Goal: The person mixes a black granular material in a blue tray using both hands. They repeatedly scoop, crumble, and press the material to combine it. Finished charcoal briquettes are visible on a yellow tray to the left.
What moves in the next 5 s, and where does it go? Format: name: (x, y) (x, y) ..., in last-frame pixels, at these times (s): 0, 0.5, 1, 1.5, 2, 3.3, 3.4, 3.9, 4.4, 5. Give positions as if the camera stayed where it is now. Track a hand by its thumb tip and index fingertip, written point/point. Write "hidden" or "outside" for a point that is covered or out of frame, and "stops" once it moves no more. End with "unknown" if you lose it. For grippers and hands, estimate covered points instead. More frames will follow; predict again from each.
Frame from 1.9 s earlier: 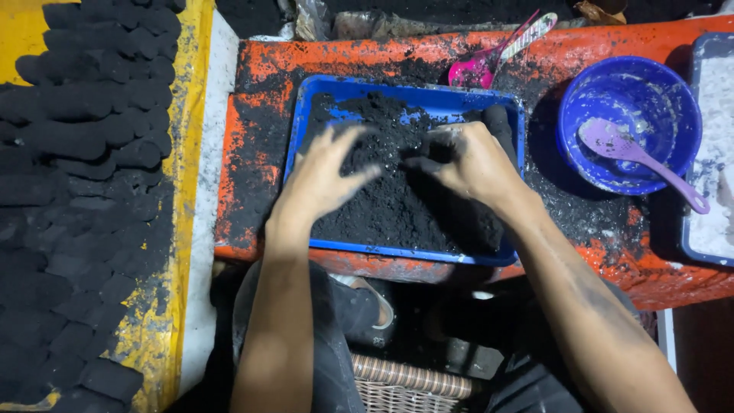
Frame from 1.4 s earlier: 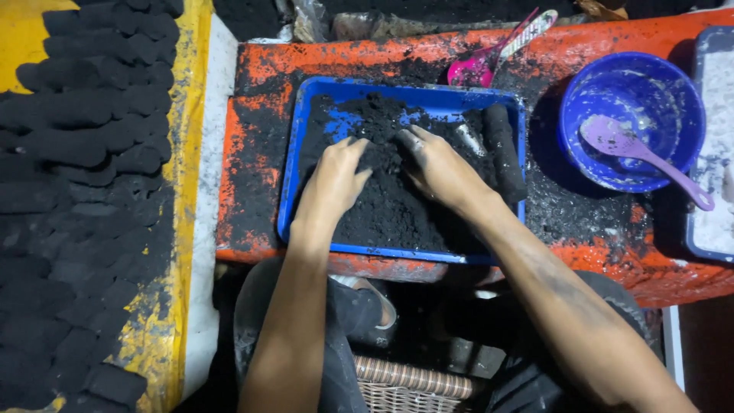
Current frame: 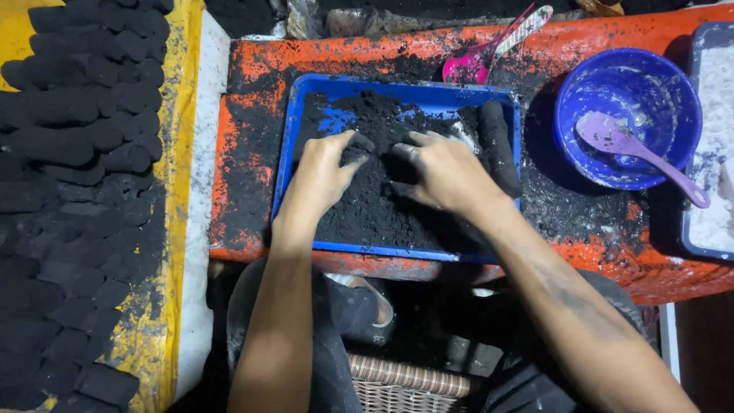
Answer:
black granular charcoal mixture: (383, 180) (381, 180) (397, 173) (399, 188) (396, 177) (397, 173) (398, 170) (398, 171) (397, 169) (391, 169)
left hand: (365, 157)/(372, 143) (379, 159)/(375, 149) (376, 188)/(353, 151) (365, 190)/(356, 165) (398, 161)/(393, 153) (370, 170)/(371, 132) (379, 160)/(371, 127) (382, 149)/(384, 139) (376, 152)/(380, 126) (372, 133)/(359, 137)
right hand: (406, 191)/(404, 160) (401, 167)/(400, 145) (440, 202)/(434, 164) (431, 229)/(427, 201) (410, 222)/(406, 148) (407, 149)/(412, 149) (408, 150)/(411, 148) (422, 171)/(423, 162) (412, 158)/(414, 133) (397, 167)/(395, 128)

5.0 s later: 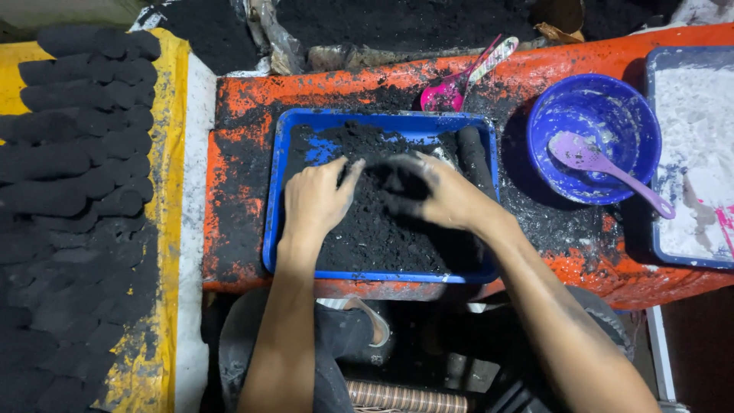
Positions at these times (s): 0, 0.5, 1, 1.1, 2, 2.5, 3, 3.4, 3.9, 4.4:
left hand: (358, 167)/(346, 169) (344, 189)/(346, 169) (343, 216)/(337, 179) (334, 210)/(334, 178) (353, 194)/(355, 173) (343, 191)/(341, 162) (362, 209)/(364, 177) (363, 192)/(362, 181) (350, 172)/(349, 158) (360, 189)/(357, 192)
right hand: (383, 202)/(380, 163) (380, 231)/(366, 171) (361, 218)/(371, 165) (399, 178)/(395, 155) (398, 200)/(407, 196) (390, 192)/(393, 184) (409, 182)/(414, 166) (418, 168)/(408, 140) (378, 176)/(380, 170) (385, 172)/(381, 162)

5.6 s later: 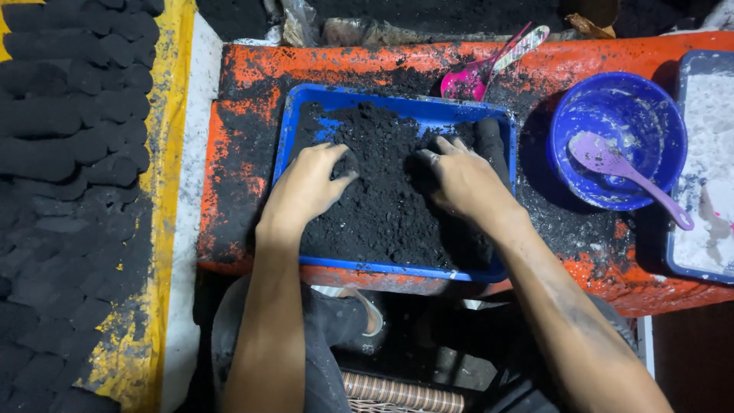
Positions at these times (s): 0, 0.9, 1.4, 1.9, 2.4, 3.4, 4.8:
left hand: (348, 177)/(347, 155) (352, 187)/(348, 159) (352, 186)/(346, 158) (351, 204)/(352, 157) (370, 178)/(363, 170) (361, 188)/(362, 166) (365, 184)/(365, 168)
right hand: (437, 197)/(423, 155) (389, 177)/(393, 160) (391, 184)/(388, 173) (396, 182)/(393, 171) (396, 237)/(391, 153) (390, 167)/(386, 165) (404, 179)/(401, 176)

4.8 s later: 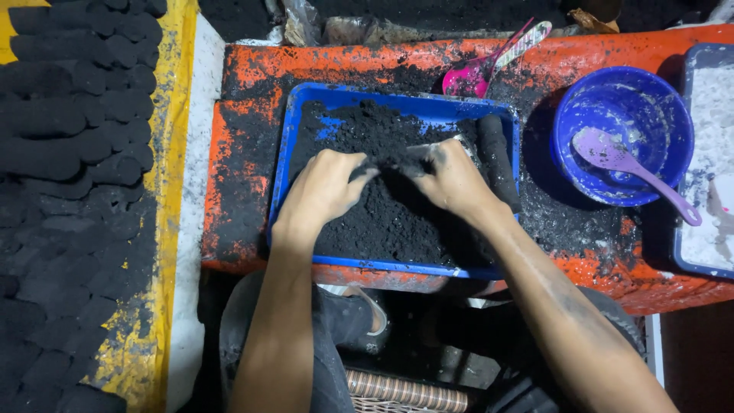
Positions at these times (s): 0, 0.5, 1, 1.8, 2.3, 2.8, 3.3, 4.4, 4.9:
black granular charcoal mixture: (387, 186) (393, 190) (394, 202) (400, 202) (393, 195) (397, 201) stops
left hand: (367, 181)/(366, 165) (364, 172)/(366, 160) (371, 205)/(371, 195) (389, 215)/(381, 168) (377, 197)/(371, 163) (379, 187)/(378, 165) (366, 154)/(365, 184) (379, 194)/(381, 178) (377, 197)/(361, 166)
right hand: (405, 176)/(402, 173) (434, 200)/(412, 155) (433, 252)/(413, 196) (425, 231)/(451, 178) (408, 206)/(413, 186) (408, 204)/(406, 170) (401, 198)/(403, 183) (422, 187)/(429, 159) (403, 225)/(405, 169)

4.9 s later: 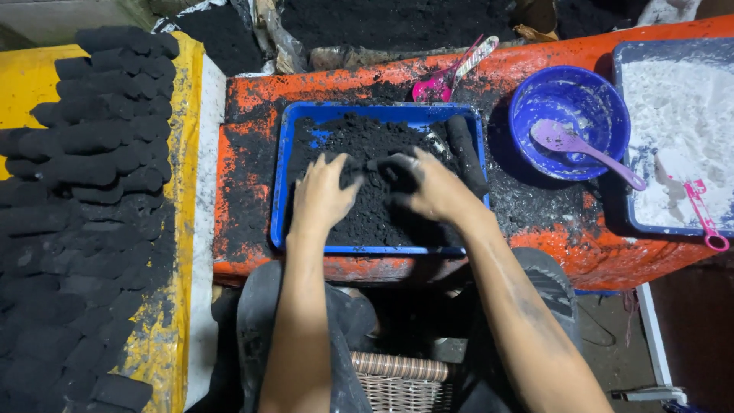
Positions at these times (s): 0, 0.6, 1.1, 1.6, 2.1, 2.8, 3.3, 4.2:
left hand: (361, 180)/(346, 158) (345, 200)/(337, 167) (353, 184)/(349, 162) (348, 168)/(344, 176) (377, 208)/(370, 148) (369, 181)/(365, 179) (368, 170)/(365, 143) (351, 172)/(344, 156)
right hand: (384, 201)/(383, 156) (387, 197)/(377, 159) (395, 170)/(391, 139) (390, 174)/(392, 162) (394, 195)/(386, 152) (409, 196)/(391, 170) (393, 175)/(391, 135) (380, 223)/(377, 155)

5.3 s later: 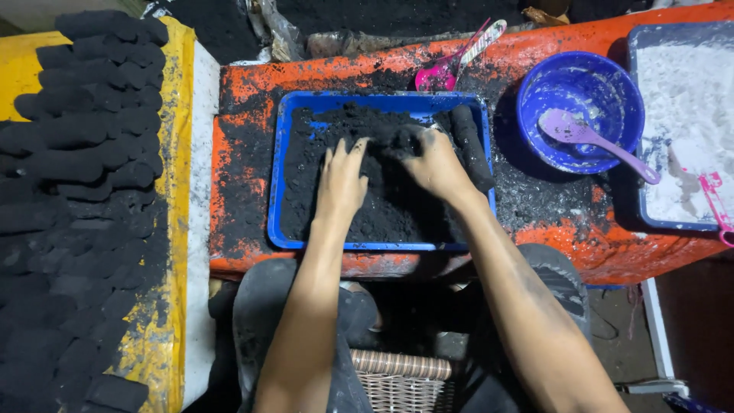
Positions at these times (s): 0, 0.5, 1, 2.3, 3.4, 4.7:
left hand: (364, 180)/(367, 139) (353, 166)/(352, 139) (350, 163)/(349, 148) (360, 157)/(340, 132) (403, 211)/(383, 138) (317, 187)/(309, 162)
right hand: (388, 151)/(392, 139) (396, 160)/(394, 133) (396, 160)/(397, 141) (384, 159)/(383, 113) (398, 155)/(404, 117) (415, 232)/(420, 170)

